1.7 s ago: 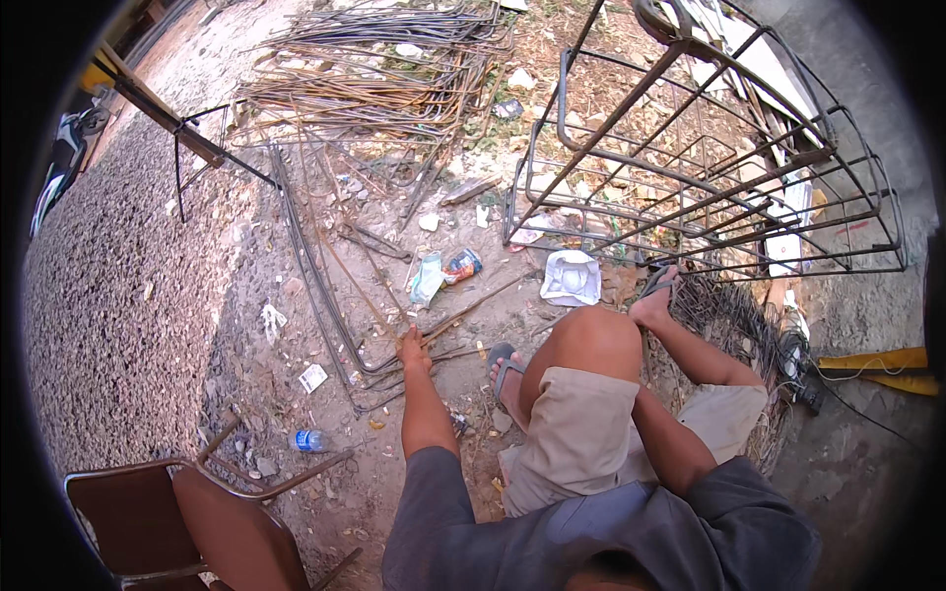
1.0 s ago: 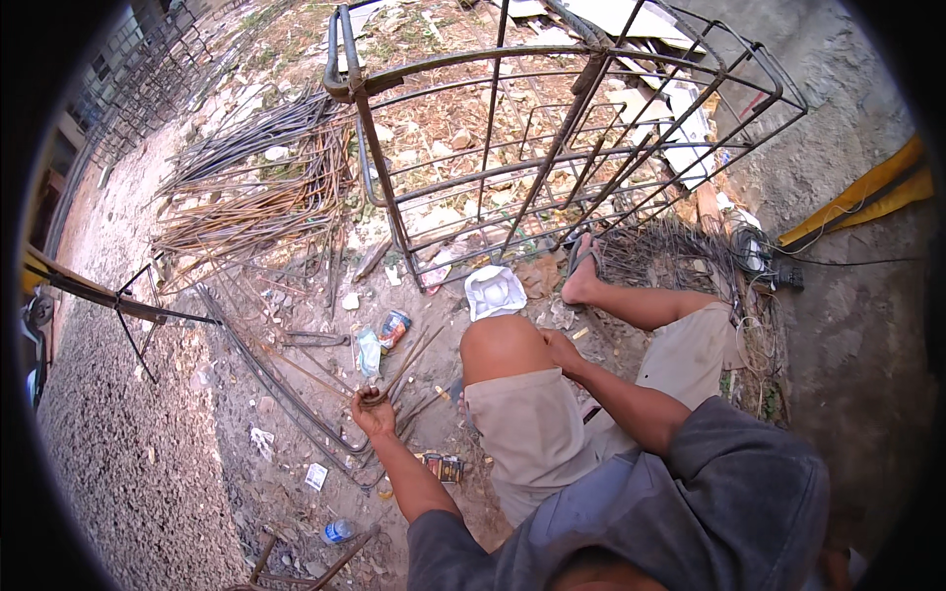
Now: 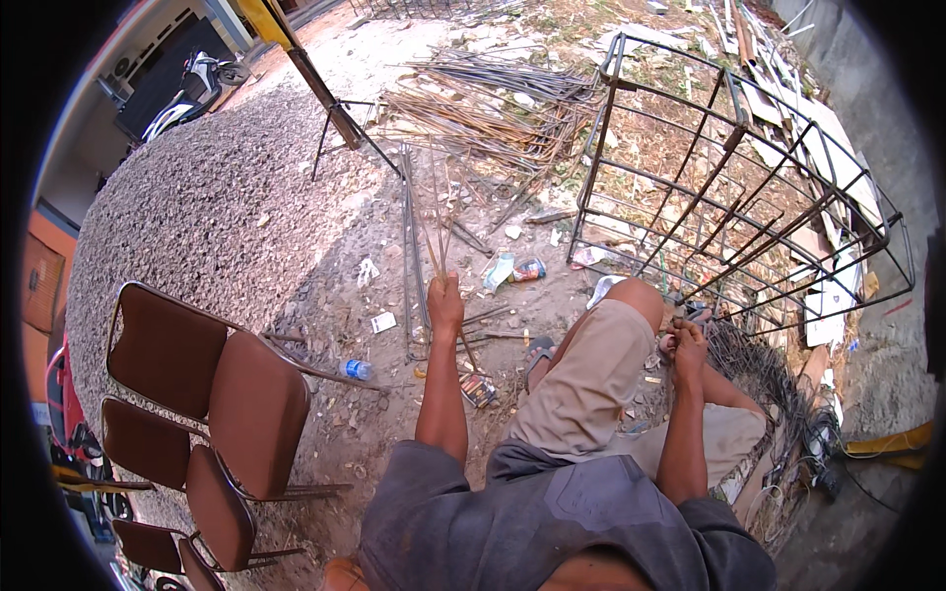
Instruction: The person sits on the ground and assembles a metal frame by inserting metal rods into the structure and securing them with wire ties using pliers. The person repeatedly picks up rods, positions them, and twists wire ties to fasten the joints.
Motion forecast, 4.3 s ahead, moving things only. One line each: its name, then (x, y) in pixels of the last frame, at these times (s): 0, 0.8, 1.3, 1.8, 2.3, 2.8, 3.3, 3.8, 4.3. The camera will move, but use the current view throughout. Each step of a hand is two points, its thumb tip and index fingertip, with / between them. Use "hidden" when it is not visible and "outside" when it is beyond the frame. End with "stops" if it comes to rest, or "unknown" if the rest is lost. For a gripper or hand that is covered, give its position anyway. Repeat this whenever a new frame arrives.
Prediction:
bunch of long bent rusty rebar rods: (439, 254) (354, 286) (340, 380) (404, 388) (418, 406) (495, 384) (538, 360) (555, 343) (586, 322)
left hand: (449, 270)/(452, 288) (332, 311)/(325, 319) (207, 490)/(198, 482) (142, 468)/(161, 473) (168, 464)/(183, 460) (269, 480)/(283, 499) (376, 462)/(378, 474) (417, 453)/(413, 472) (484, 413)/(478, 435)
right hand: (677, 328)/(675, 322) (563, 300)/(560, 306) (462, 263)/(432, 302) (475, 319)/(459, 336) (500, 348)/(485, 356) (555, 328)/(541, 334) (580, 309)/(573, 313) (590, 297)/(583, 301) (622, 271)/(620, 283)

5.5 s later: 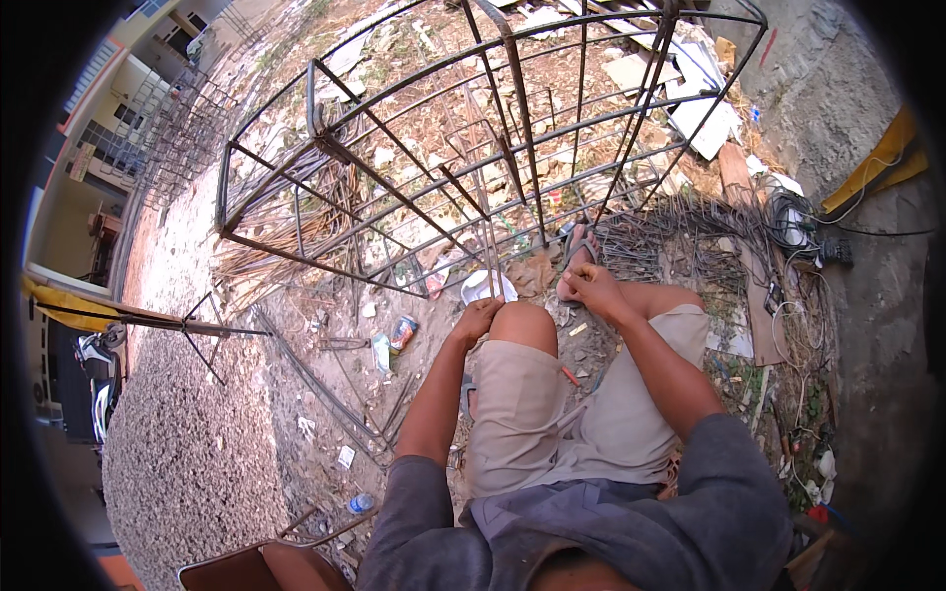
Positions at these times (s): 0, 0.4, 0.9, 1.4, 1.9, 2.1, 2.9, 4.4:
bunch of long bent rusty rebar rods: (486, 244) (486, 229) (498, 221) (509, 225) (507, 213) (501, 212) (499, 209) (488, 178)
left hand: (500, 297)/(506, 311) (510, 289)/(507, 296) (513, 256)/(521, 263) (517, 259)/(527, 268) (515, 253)/(530, 263) (511, 254)/(523, 263) (509, 256)/(527, 262) (490, 204)/(499, 212)
right hand: (560, 276)/(563, 284) (505, 309)/(513, 308) (525, 279)/(525, 288) (545, 280)/(548, 291) (548, 257)/(543, 271) (540, 259)/(535, 274) (545, 259)/(538, 276) (534, 222)/(552, 222)

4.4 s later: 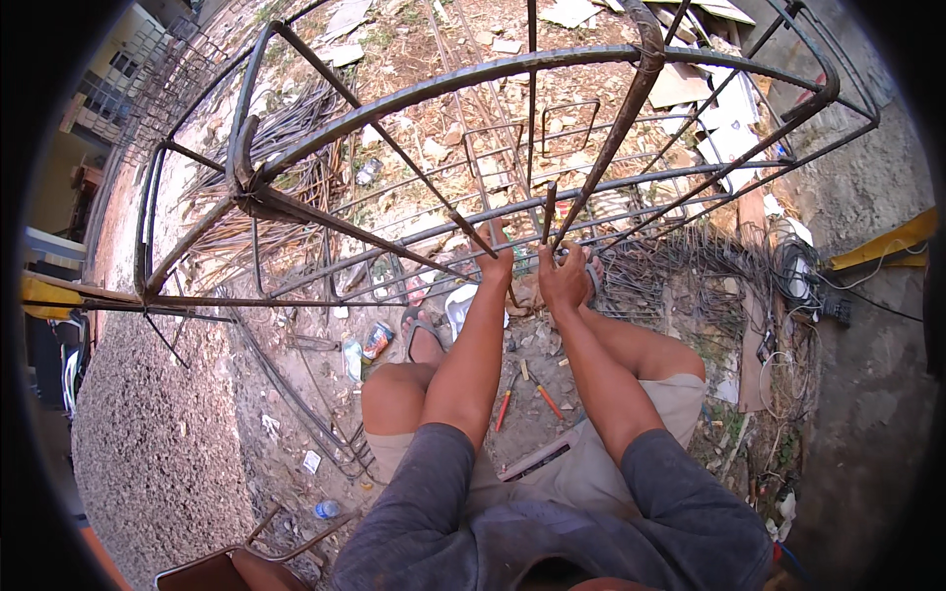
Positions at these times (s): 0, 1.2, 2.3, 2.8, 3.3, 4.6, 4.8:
bunch of long bent rusty rebar rods: (497, 185) (484, 166) (500, 196) (489, 195) (494, 186) (488, 193) (483, 189)
left hand: (495, 217)/(503, 225) (486, 189)/(490, 203) (494, 233)/(499, 246) (497, 231)/(506, 245) (494, 217)/(503, 234) (516, 249)/(497, 244) (507, 278)/(480, 263)
right hand: (545, 248)/(564, 248) (535, 239)/(544, 233) (529, 262)/(554, 252) (540, 259)/(559, 246) (542, 241)/(554, 241) (534, 249)/(560, 242) (533, 259)/(560, 242)

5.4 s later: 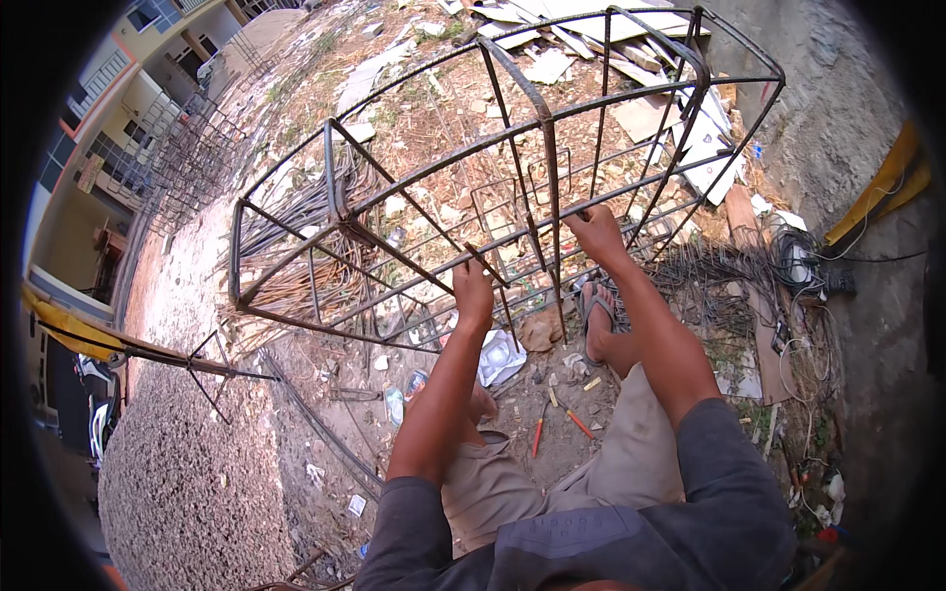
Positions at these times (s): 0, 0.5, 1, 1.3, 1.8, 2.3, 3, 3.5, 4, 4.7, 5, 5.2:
bunch of long bent rusty rebar rods: (495, 229) (497, 227) (493, 214) (491, 205) (487, 200) (491, 197) (485, 195) (486, 207) (472, 189) (475, 200) stops
left hand: (472, 255)/(473, 252) (494, 218)/(479, 228) (487, 210)/(496, 225) (482, 213)/(491, 227) (481, 219)/(490, 228) (479, 222)/(489, 230) (477, 210)/(486, 228) (482, 204)/(493, 228) (470, 181)/(483, 197) (480, 170)/(476, 188) (461, 177)/(452, 184) (453, 184)/(454, 177)
right hand: (556, 213)/(564, 225) (536, 193)/(548, 189) (515, 191)/(538, 172) (508, 189)/(543, 177) (496, 188)/(530, 171) (500, 185)/(528, 174) (495, 189)/(527, 168) (578, 220)/(559, 226) (528, 152)/(514, 185) (498, 139)/(497, 132) stops

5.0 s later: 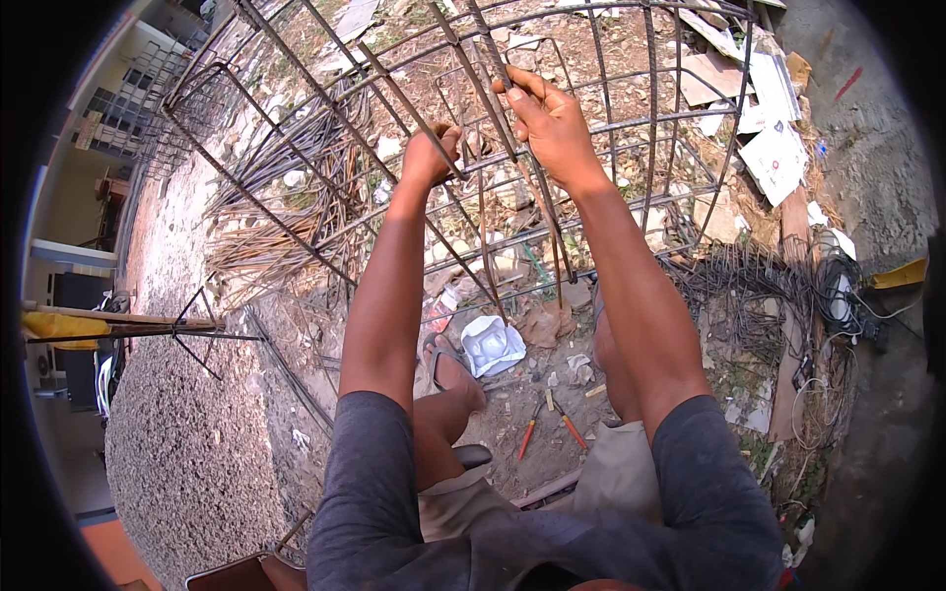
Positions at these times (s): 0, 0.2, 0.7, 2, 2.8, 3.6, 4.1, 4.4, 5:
bunch of long bent rusty rebar rods: (470, 163) (463, 176) (474, 189) (480, 209) (519, 232) (530, 218) stops
left hand: (458, 131)/(448, 138) (444, 144)/(447, 133) (464, 181)/(458, 163) (477, 209)/(468, 193) (503, 245)/(483, 243) (556, 266)/(547, 261) (559, 264)/(547, 258) (561, 265)/(547, 257) (563, 258)/(548, 257)
right hand: (508, 94)/(500, 75) (512, 94)/(500, 73) (539, 172)/(553, 180) (535, 234)/(549, 229) (540, 240)/(561, 227) (540, 234)/(555, 231) (543, 231)/(555, 235) (542, 231)/(555, 236) (543, 222)/(556, 227)

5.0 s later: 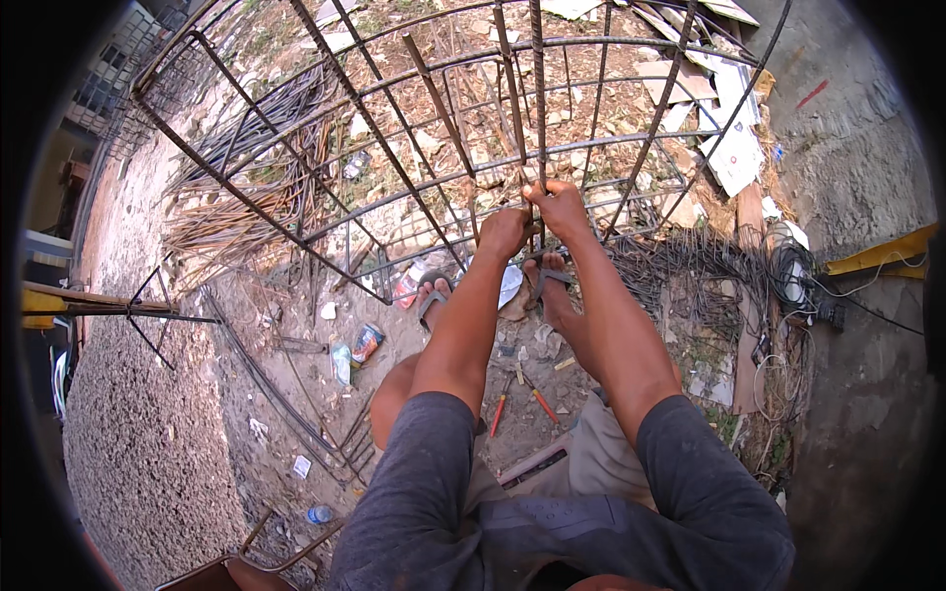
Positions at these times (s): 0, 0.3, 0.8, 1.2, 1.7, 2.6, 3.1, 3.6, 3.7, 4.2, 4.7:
bunch of long bent rusty rebar rods: (510, 185) (510, 183) (509, 185) (510, 190) (511, 188) (510, 189) (506, 190) (514, 196) stops
right hand: (524, 189)/(534, 197) (523, 187)/(532, 194) (517, 190)/(529, 193) (521, 193)/(529, 192) (524, 197)/(535, 201) (518, 202)/(529, 207) (517, 202)/(525, 207) (548, 215)/(547, 208) (554, 225)/(554, 219) (539, 251)/(534, 256) (527, 248)/(524, 254)

